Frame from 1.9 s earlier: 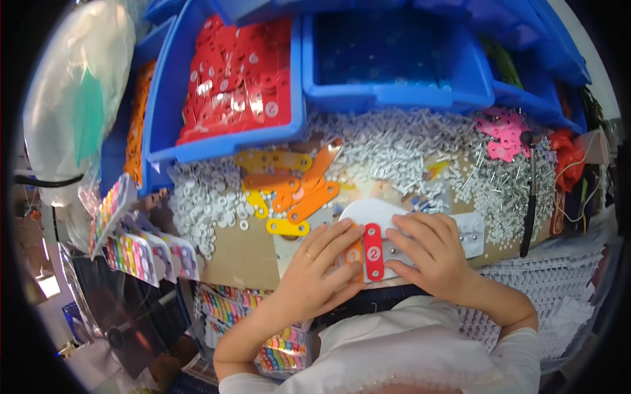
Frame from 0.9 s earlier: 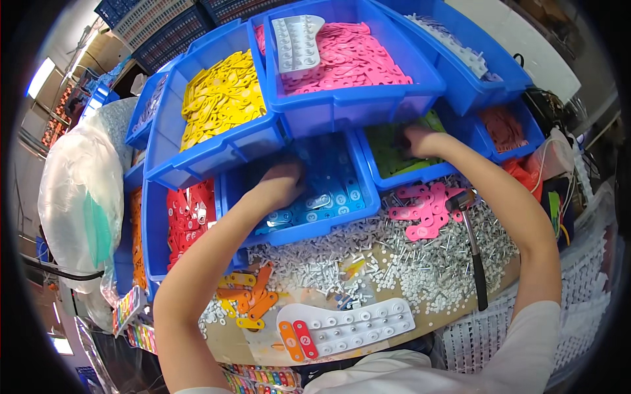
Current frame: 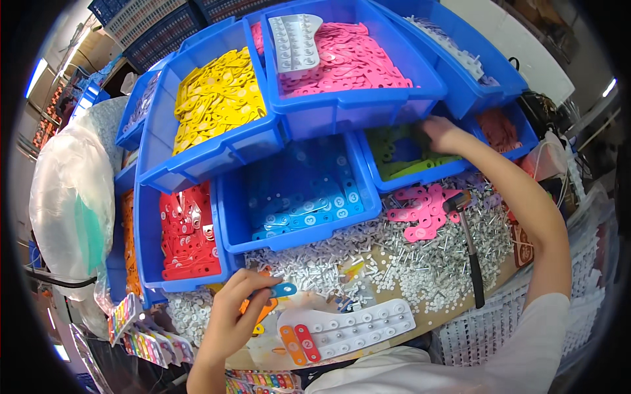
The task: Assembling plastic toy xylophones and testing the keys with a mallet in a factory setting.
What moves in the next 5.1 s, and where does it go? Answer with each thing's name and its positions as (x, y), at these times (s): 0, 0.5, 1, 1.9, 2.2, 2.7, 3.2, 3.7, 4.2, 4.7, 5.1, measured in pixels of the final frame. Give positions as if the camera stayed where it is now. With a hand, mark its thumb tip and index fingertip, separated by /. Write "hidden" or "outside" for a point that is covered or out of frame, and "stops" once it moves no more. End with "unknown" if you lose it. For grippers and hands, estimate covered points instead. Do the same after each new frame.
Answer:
blue xylophone key: (276, 292) (281, 305) (300, 325) (321, 341) stops
green xylophone key: hidden (449, 146) (344, 339) stops
yellow xylophone key: (256, 329) (256, 329) (256, 329) (256, 329) (255, 320) (238, 320) (260, 323) (312, 310) (313, 303) (433, 264) (507, 298)
left hand: (264, 292)/(276, 280) (273, 314)/(270, 296) (295, 340)/(295, 327) (286, 341)/(277, 328) (252, 330)/(245, 315) (242, 326)/(237, 316) (259, 327)/(254, 316) (259, 308)/(247, 294) (257, 303)/(250, 291) (366, 224)/(383, 211) (490, 142)/(485, 136)
right hand: (429, 142)/(417, 130) (463, 140)/(458, 132) (348, 322)/(346, 315) (360, 343)/(337, 318) (294, 328)/(273, 319) (229, 278)/(220, 272) (278, 321)/(274, 314) (328, 314)/(324, 306) (330, 314)/(324, 302) (424, 258)/(426, 240) (496, 291)/(484, 286)

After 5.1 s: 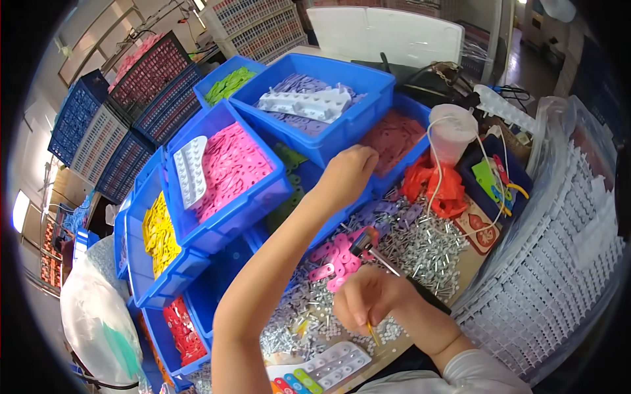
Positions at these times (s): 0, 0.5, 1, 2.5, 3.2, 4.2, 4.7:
yellow xylophone key: (373, 333) (392, 308) (394, 310) (436, 253) (346, 311) (286, 378) (296, 376)
bunch of salmon xylophone keys: hidden hidden hidden (404, 138) (239, 325) (233, 387) (235, 382)
left hand: (375, 163)/(373, 158) (379, 159)/(371, 156) (413, 145)/(402, 154) (410, 127)/(413, 130) (248, 320)/(251, 311) outside/(237, 393) (254, 391)/(246, 386)
right hand: (379, 324)/(364, 321) (397, 310)/(380, 309) (397, 313)/(383, 305) (427, 264)/(421, 264) (348, 302)/(344, 287) (296, 367)/(289, 359) (311, 363)/(303, 353)

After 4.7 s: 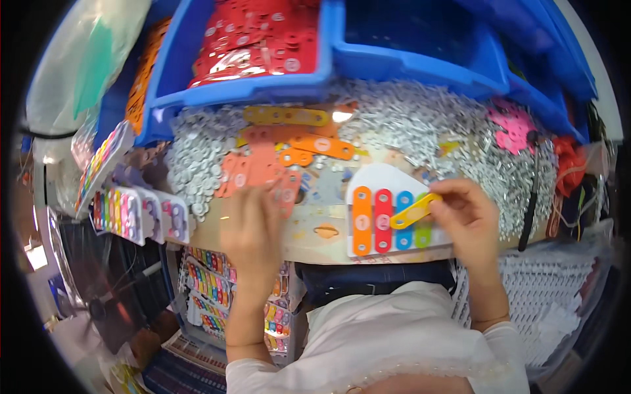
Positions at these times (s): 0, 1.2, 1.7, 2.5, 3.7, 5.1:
white xylophone base: (414, 215) (414, 215) (414, 215) (414, 215) (414, 215) (403, 224)
yellow xylophone key: (415, 211) (454, 221) (457, 214) stops
salmon xylophone key: hidden (427, 221) (426, 212) (440, 217) stops
pink xylophone key: hidden hidden hidden (506, 122) (455, 222) (460, 225)
purple xylophone key: hidden hidden hidden (542, 144) (475, 221) (476, 222)
left hand: (272, 201)/(269, 185) (421, 249)/(430, 237) (418, 256)/(437, 235) (492, 141)/(499, 136) (441, 255)/(456, 241) (451, 248)/(458, 216)
right hand: (435, 203)/(437, 184) (447, 213)/(451, 199) (460, 227)/(466, 200) (536, 152)/(538, 145) (471, 249)/(473, 233) (465, 217)/(469, 205)

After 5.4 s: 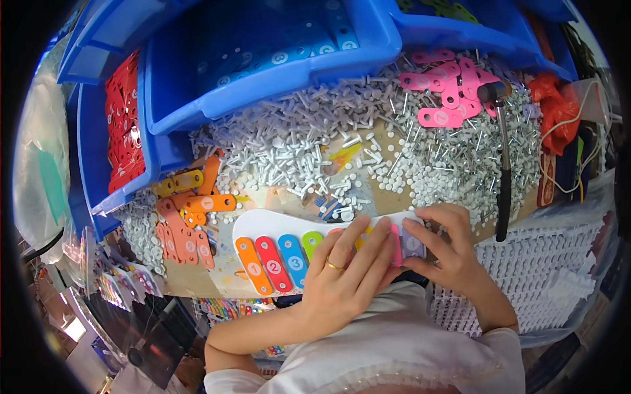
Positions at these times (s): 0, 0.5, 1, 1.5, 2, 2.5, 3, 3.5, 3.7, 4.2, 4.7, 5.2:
white plastic pin: hidden hidden hidden hidden hidden hidden hidden (354, 124) (340, 170) (294, 285) (283, 289) (283, 287)
white plastic pin: hidden hidden hidden hidden hidden hidden hidden hidden hidden (266, 197) (283, 283) (266, 290)
left hand: (386, 266)/(385, 236) (357, 157)/(366, 141) (244, 244)/(229, 221) (254, 251)/(243, 229) (261, 258)/(250, 229) (266, 236)/(268, 222) (271, 203)/(274, 190) (312, 188)/(313, 177) (306, 184)/(305, 178) (260, 216)/(257, 207) (278, 297)/(279, 291) (272, 275)/(271, 257)
right hand: (408, 249)/(408, 225) (390, 160)/(390, 149) (390, 158)/(380, 147) (297, 244)/(282, 238) (303, 264)/(282, 248) (294, 287)/(276, 277) (346, 193)/(342, 180) (369, 140)/(368, 123) (359, 175)/(353, 153) (320, 275)/(317, 269) (316, 293)/(302, 287) (376, 199)/(376, 188)

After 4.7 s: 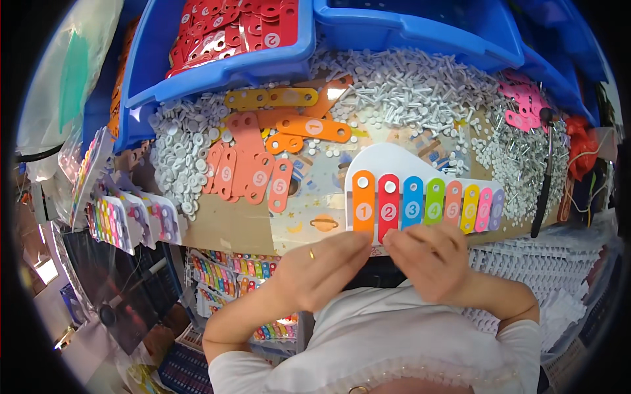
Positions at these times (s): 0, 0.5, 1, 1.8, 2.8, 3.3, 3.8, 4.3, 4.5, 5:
white plastic pin: hidden hidden (476, 150) (447, 180) (438, 181) (441, 185) stops
white plastic pin: hidden hidden hidden hidden hidden (469, 112) (437, 227) stops
left hand: (353, 256)/(365, 247) (387, 218)/(403, 192) (434, 180)/(444, 176) (392, 185)/(409, 170) (394, 198)/(418, 177) (418, 136)/(434, 120) (387, 242)/(409, 229) (390, 250)/(406, 233) (399, 258)/(399, 233) (450, 149)/(459, 140)
right hand: (395, 256)/(391, 244) (467, 170)/(470, 160) (473, 162)/(477, 154) (442, 194)/(447, 184) (443, 193)/(444, 176) (466, 126)/(468, 116) (437, 240)/(444, 230) (432, 252)/(433, 241) (424, 256)/(426, 245) (479, 134)/(485, 131)

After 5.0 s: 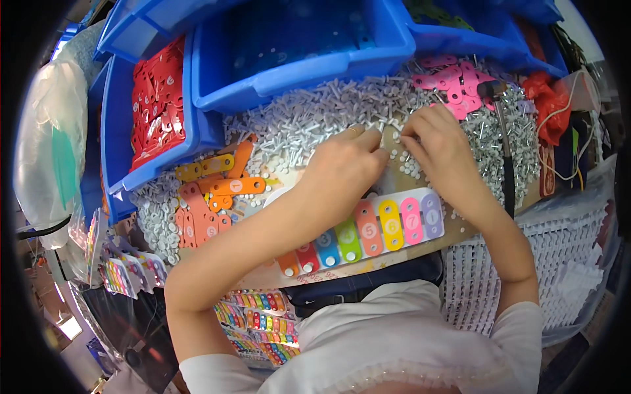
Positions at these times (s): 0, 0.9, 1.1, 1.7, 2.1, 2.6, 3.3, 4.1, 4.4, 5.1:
white plastic pin: (399, 136) (387, 207) (388, 208) (388, 210) (388, 210) (388, 210) (388, 210) (388, 210) (388, 210) hidden
white plastic pin: hidden hidden hidden (377, 150) (401, 144) (412, 216) (395, 240) stops
left hand: (371, 168)/(379, 156) (359, 222)/(363, 209) (357, 220)/(360, 209) (359, 224)/(360, 212) (364, 217)/(359, 200) (343, 166)/(338, 163) (369, 260)/(369, 249) (360, 145)/(365, 136) (372, 162)/(375, 154) (395, 202)/(391, 192)
right hand: (407, 140)/(411, 135) (399, 216)/(402, 209) (398, 224)/(396, 214) (388, 158)/(390, 149) (410, 157)/(408, 146) (414, 225)/(418, 216) (402, 250)/(400, 241) (387, 132)/(393, 125) (426, 151)/(427, 143) (428, 209)/(430, 201)

